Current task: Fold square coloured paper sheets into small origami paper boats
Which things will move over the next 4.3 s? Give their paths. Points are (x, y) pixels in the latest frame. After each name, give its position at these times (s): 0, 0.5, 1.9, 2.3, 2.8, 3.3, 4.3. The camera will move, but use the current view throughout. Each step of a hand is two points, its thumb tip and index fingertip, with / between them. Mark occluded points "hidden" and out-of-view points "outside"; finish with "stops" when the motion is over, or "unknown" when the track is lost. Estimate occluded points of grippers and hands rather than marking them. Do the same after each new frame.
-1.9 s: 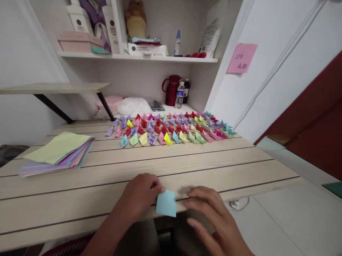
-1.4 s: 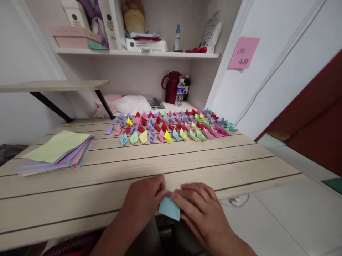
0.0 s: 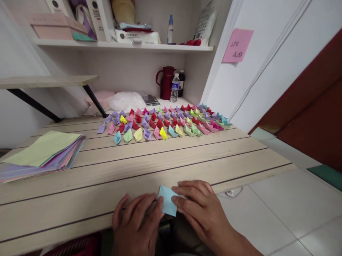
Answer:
light blue folded paper: (168, 201) (164, 197) (166, 197) (166, 192) (166, 193) (167, 195) (167, 197)
left hand: (153, 212)/(164, 202) (155, 206)/(159, 212) (159, 204)/(162, 193) (161, 202)/(164, 193) (155, 199)/(161, 196) (157, 200)/(162, 198) (159, 195)/(160, 199)
right hand: (181, 205)/(172, 202) (171, 190)/(172, 195) (179, 200)/(170, 203) (173, 193)/(171, 197) (172, 192)/(173, 196) (174, 194)/(173, 197) (170, 186)/(176, 196)

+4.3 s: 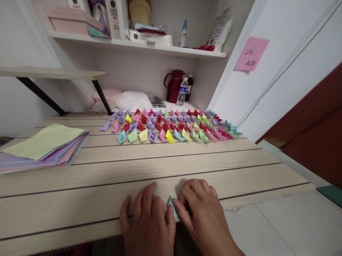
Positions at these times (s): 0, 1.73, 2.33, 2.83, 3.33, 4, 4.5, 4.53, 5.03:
light blue folded paper: (172, 207) (171, 198) (170, 203) (171, 202) (170, 203) (184, 243) (176, 246) (176, 246) outside
left hand: (164, 204)/(164, 209) (160, 230)/(174, 208) (162, 235)/(166, 210) (163, 234)/(167, 208) (160, 233)/(167, 209) (154, 240)/(160, 218) unknown
right hand: (176, 195)/(182, 207) (189, 228)/(173, 205) (189, 229)/(172, 208) (192, 227)/(173, 208) (190, 225)/(173, 208) (194, 237)/(188, 241) outside outside (190, 254)/(169, 242)

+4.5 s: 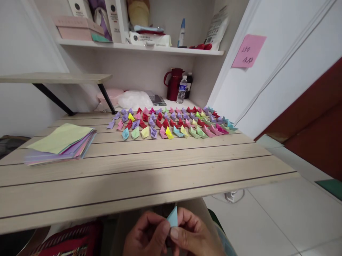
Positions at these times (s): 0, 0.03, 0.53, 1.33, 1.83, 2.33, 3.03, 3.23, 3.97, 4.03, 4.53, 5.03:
light blue folded paper: (173, 218) (173, 218) (170, 235) (173, 244) (173, 240) (171, 207) (162, 163) (161, 164) (157, 168) (157, 168) (154, 171) (162, 171)
right hand: (173, 235)/(173, 234) (173, 234)/(173, 234) (183, 219)/(168, 214) (176, 246)/(162, 232) (169, 240)/(163, 222) (164, 203)/(172, 210) (165, 165)/(167, 165) (165, 166)/(165, 165) (163, 172)/(161, 171) (163, 171)/(161, 170) (161, 172)/(152, 171) (162, 168)/(161, 170)

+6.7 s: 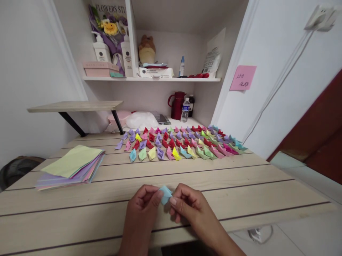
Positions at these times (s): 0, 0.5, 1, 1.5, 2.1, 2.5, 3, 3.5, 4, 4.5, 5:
light blue folded paper: (166, 195) (167, 196) (173, 187) (165, 187) (168, 188) (174, 188) (166, 197) (168, 200) (167, 196) (169, 199) (169, 188)
left hand: (164, 191)/(161, 193) (166, 191)/(163, 197) (153, 183)/(164, 193) (167, 188)/(167, 207) (166, 190)/(171, 211) (165, 191)/(156, 185) (161, 191)/(165, 195) (161, 192)/(166, 202) (163, 190)/(165, 198) (168, 192)/(167, 203) (164, 192)/(165, 194)
right hand: (169, 198)/(173, 208) (168, 198)/(173, 198) (179, 193)/(177, 200) (170, 197)/(164, 200) (167, 199)/(170, 188) (172, 191)/(179, 200) (167, 205)/(175, 210) (166, 208)/(175, 215) (167, 202)/(175, 208) (169, 207)/(178, 214) (168, 195)/(173, 202)

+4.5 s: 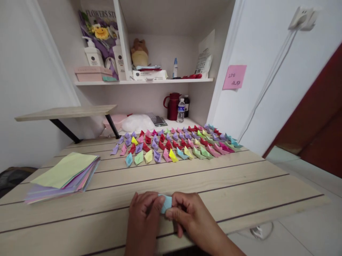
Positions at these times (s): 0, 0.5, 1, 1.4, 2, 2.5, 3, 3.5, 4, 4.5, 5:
light blue folded paper: (166, 203) (166, 192) (162, 167) (169, 170) (173, 164) (172, 162) (164, 171) (162, 172) (162, 169) (160, 169) (164, 169)
left hand: (165, 197)/(164, 208) (161, 197)/(162, 198) (159, 166)/(161, 171) (162, 173)/(164, 174) (160, 164)/(162, 170) (169, 169)/(168, 173) (158, 163)/(154, 185) (160, 166)/(158, 183) (159, 165)/(159, 179) (157, 164)/(160, 175) (161, 167)/(163, 171)
right hand: (166, 212)/(175, 219) (164, 200)/(170, 207) (160, 183)/(159, 161) (165, 178)/(165, 166) (172, 160)/(172, 169) (173, 157)/(171, 166) (167, 169)/(160, 173) (166, 170)/(159, 173) (162, 172)/(161, 157) (158, 179)/(157, 163) (159, 177)/(159, 161)

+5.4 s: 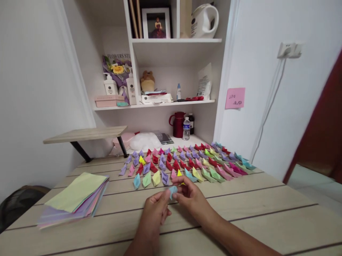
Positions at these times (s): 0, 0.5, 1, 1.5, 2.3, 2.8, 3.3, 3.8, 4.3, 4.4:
light blue folded paper: (173, 192) (169, 195) (171, 192) (171, 195) (171, 199) (173, 204) (174, 202) stops
left hand: (170, 190)/(171, 204) (166, 188)/(167, 204) (166, 189)/(163, 205) (168, 190)/(166, 201) (168, 196)/(169, 197) (172, 200)/(174, 205) (171, 199)/(171, 203) (170, 202)/(172, 206) stops
right hand: (171, 196)/(171, 185) (170, 199)/(170, 185) (169, 204)/(168, 181) (172, 195)/(173, 190) (172, 194)/(173, 193) (174, 198)/(174, 202) (177, 195)/(176, 198) stops

